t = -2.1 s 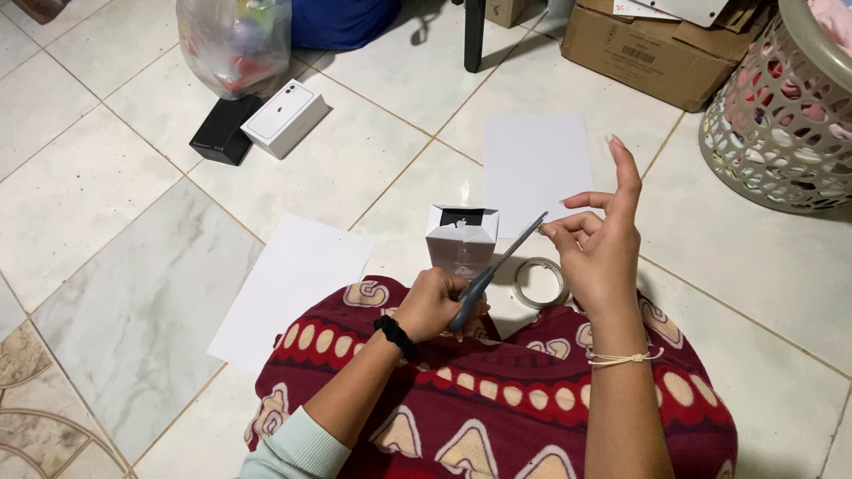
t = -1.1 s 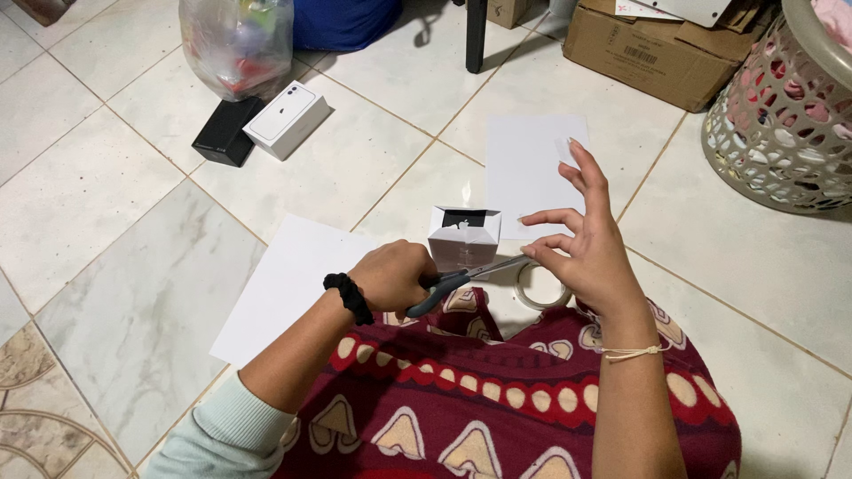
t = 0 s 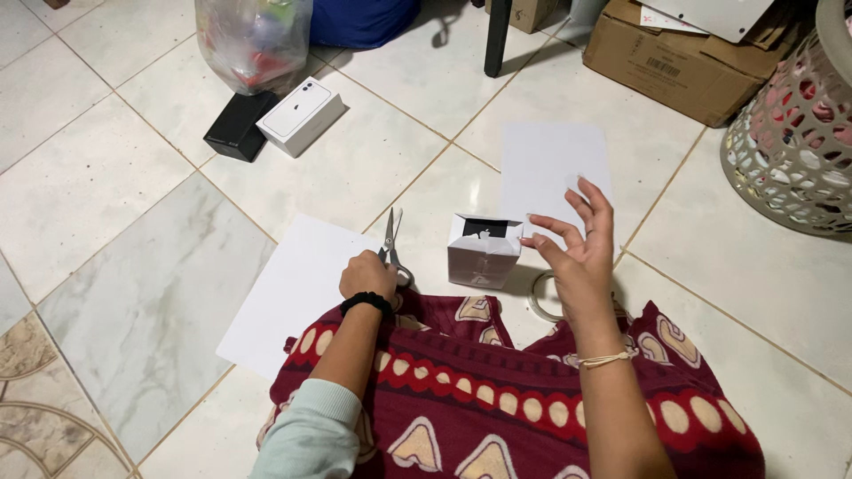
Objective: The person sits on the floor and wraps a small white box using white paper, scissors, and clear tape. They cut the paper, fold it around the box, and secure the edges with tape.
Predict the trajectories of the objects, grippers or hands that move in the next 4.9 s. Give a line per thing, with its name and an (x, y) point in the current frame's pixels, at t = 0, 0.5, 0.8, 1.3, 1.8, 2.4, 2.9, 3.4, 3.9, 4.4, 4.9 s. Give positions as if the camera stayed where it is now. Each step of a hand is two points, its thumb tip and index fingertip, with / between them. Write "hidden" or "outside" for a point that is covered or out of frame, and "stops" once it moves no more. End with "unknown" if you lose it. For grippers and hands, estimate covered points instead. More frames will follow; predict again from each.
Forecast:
piece of clear tape: (575, 182) (561, 184) (554, 182) (554, 184) (588, 182) (574, 192) (602, 191) (600, 198) (600, 176) (566, 187) (540, 190)
left hand: (392, 267)/(379, 271) (444, 229)/(442, 223) (485, 244)/(483, 227) (492, 243)/(487, 239) (491, 240)/(488, 235) (502, 246)/(487, 211) (507, 222)/(483, 192) (505, 218)/(503, 216) (494, 212)/(490, 213) (425, 222)/(451, 233) (439, 231)/(453, 233)
right hand: (537, 240)/(578, 178) (528, 235)/(564, 183) (526, 235)/(560, 181) (526, 237)/(558, 184) (536, 233)/(592, 177) (509, 252)/(576, 190) (521, 246)/(604, 186) (545, 249)/(602, 193) (521, 240)/(607, 171) (497, 244)/(563, 183) (496, 244)/(533, 192)

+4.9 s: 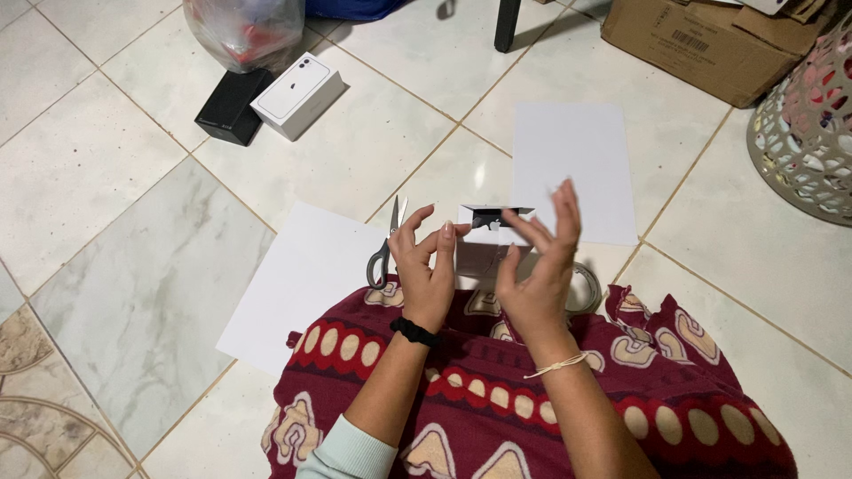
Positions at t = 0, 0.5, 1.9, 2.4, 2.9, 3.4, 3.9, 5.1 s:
small box wrapped in white paper: (490, 242) (487, 238) (493, 237) (495, 231) (491, 234) (496, 249) (508, 250) (508, 250)
piece of clear tape: (566, 185) (516, 196) (502, 200) (505, 207) (529, 194) (604, 197) (584, 200) (569, 217)
left hand: (451, 229)/(466, 229) (461, 237)/(468, 229) (457, 230)/(464, 224) (465, 237)/(464, 221) (463, 219)/(448, 180) (480, 243)/(477, 222) (464, 230)/(462, 211) (394, 261)/(384, 261)
right hand: (514, 243)/(560, 188) (495, 260)/(510, 214) (493, 264)/(498, 218) (459, 261)/(486, 220) (503, 266)/(536, 194) (534, 249)/(606, 195) (582, 232)/(582, 205) (570, 229)/(608, 192)

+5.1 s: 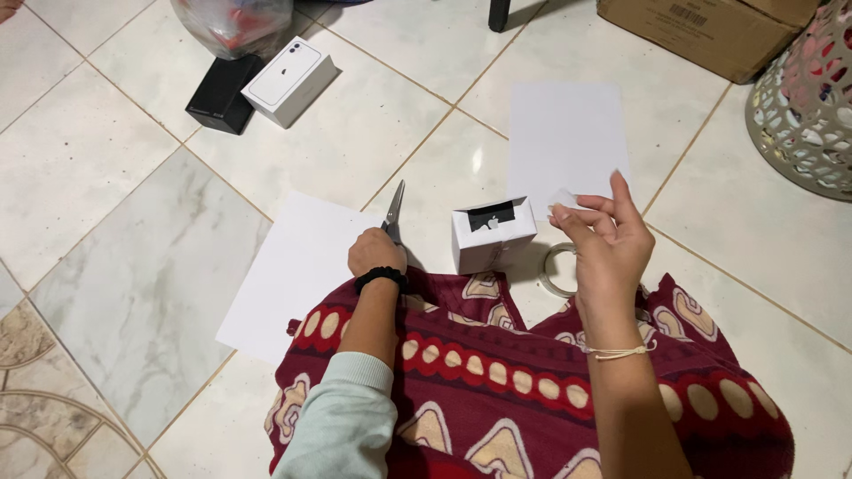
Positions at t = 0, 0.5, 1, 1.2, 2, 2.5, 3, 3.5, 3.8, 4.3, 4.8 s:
gray-handled scissors: (391, 224) (390, 184) (533, 242) (539, 257) (511, 222) (498, 239) (520, 259) (517, 252) (514, 253) (515, 252) (513, 262)
piece of clear tape: (563, 198) (572, 196) (591, 198) (587, 206) (568, 211) (576, 195) (567, 204) (562, 204) (561, 205) (564, 206) (573, 218)
left hand: (390, 247)/(380, 247) (431, 212)/(411, 219) (523, 279)/(492, 278) (524, 289)/(496, 279) (474, 249)/(475, 208) (495, 278)/(468, 265) (502, 299)/(481, 300) (491, 290)/(477, 291) (492, 288)/(478, 290) (487, 288)/(483, 294) (496, 296)/(484, 306)
right hand: (563, 211)/(603, 173) (583, 205)/(580, 200) (606, 211)/(603, 206) (602, 214)/(594, 207) (582, 222)/(575, 213) (586, 211)/(580, 206) (577, 215)/(573, 205) (571, 215)/(567, 210) (570, 214)/(566, 211) (572, 212)/(566, 208) (573, 217)/(568, 220)

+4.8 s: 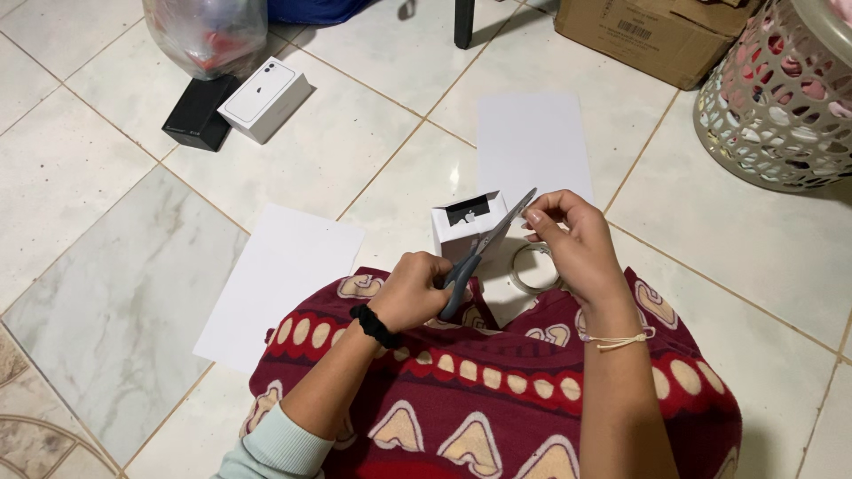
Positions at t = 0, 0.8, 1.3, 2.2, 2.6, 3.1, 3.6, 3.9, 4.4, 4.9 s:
gray-handled scissors: (475, 253) (463, 261) (460, 277) (400, 209) (384, 241) (380, 236) (374, 230) stops
piece of clear tape: (527, 210) (561, 158) (519, 193) (548, 180) (523, 185) (518, 192) (520, 200) (526, 196) (520, 194) (517, 198)
left hand: (463, 287)/(454, 298) (446, 306)/(435, 308) (438, 313)/(429, 312) (407, 244)/(392, 254) (385, 258)/(369, 261) (413, 208)/(398, 188) (476, 221)/(481, 189) (474, 216)/(471, 178) (475, 214)/(481, 181) (473, 204)/(470, 200)
right hand: (527, 209)/(524, 213) (550, 214)/(567, 165) (522, 237)/(523, 196) (550, 200)/(546, 180) (526, 221)/(528, 182) (521, 231)/(523, 193) (522, 232)/(525, 199) (526, 231)/(528, 195) (525, 226)/(521, 195) (521, 231)/(518, 200)

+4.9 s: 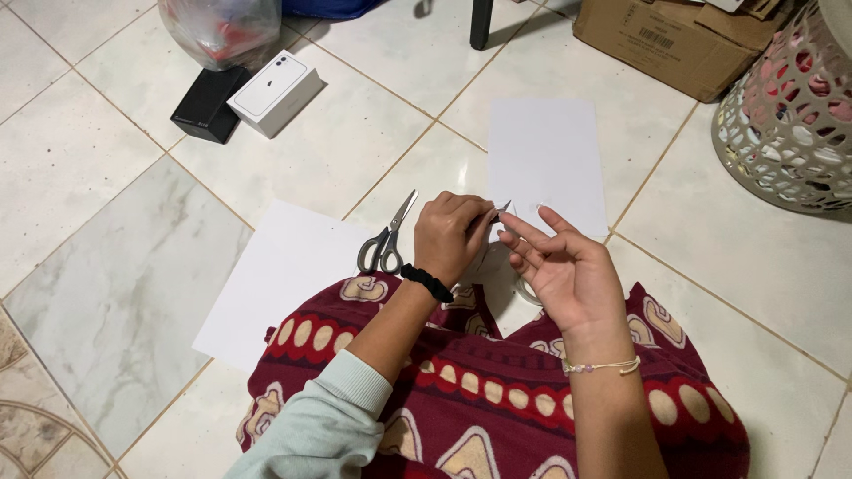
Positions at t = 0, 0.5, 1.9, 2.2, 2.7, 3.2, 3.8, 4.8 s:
piece of clear tape: (539, 209) (538, 223) (532, 229) (474, 224) (468, 210) (464, 211) hidden hidden
left hand: (493, 212)/(489, 208) (492, 238)/(500, 207) (468, 245)/(479, 220) (436, 246)/(442, 211) (441, 239)/(449, 204) (438, 237)/(454, 208) (454, 243)/(464, 222) (475, 270)/(437, 201)
right hand: (543, 244)/(539, 209) (541, 251)/(539, 221) (544, 248)/(532, 231) (514, 236)/(478, 227) (507, 237)/(472, 214) (490, 249)/(464, 219) (521, 250)/(522, 227) (560, 229)/(557, 264)

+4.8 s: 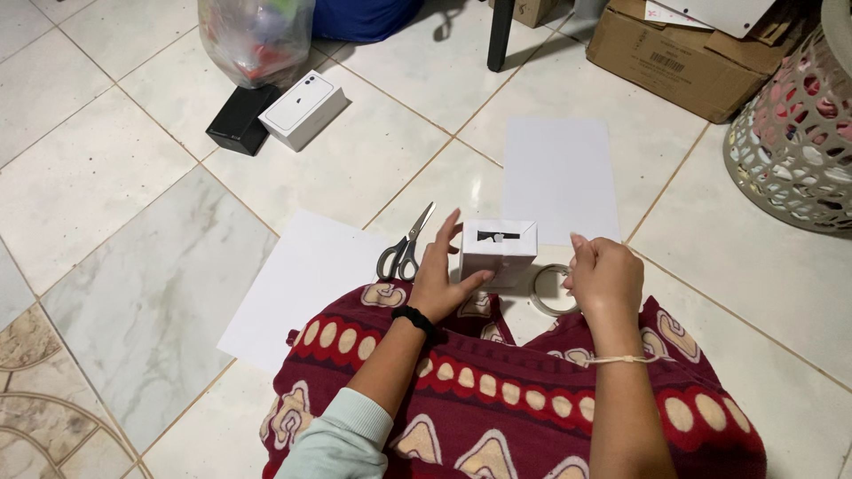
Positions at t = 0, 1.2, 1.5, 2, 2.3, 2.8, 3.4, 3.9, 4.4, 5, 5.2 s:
gray-handled scissors: (406, 245) (406, 245) (406, 245) (406, 245) (406, 245) (424, 223) (428, 232) (432, 226) stops
small box wrapped in white paper: (498, 251) (486, 228) (471, 230) (482, 240) (486, 237) (486, 233) (484, 226) stops
white paper sheet: (560, 180) (560, 180) (560, 180) (560, 180) (560, 180) (560, 180) (560, 180) (560, 180) (543, 170) stops
left hand: (491, 276)/(455, 210) (474, 239)/(468, 232) (464, 254)/(440, 230) (486, 292)/(482, 253) (481, 283)/(485, 256) (442, 245)/(436, 239) (396, 258)/(366, 234) (431, 243)/(412, 234) (432, 249)/(417, 246) (424, 253)/(418, 249) (425, 248)/(414, 242)
right hand: (573, 238)/(571, 271) (494, 264)/(511, 233) (461, 302)/(470, 248) (546, 304)/(550, 299) (538, 299)/(545, 293) (531, 266)/(541, 247) (461, 293)/(460, 269) (587, 232)/(631, 230) (602, 234)/(610, 231) (588, 226)/(592, 230) (579, 228)/(582, 227)

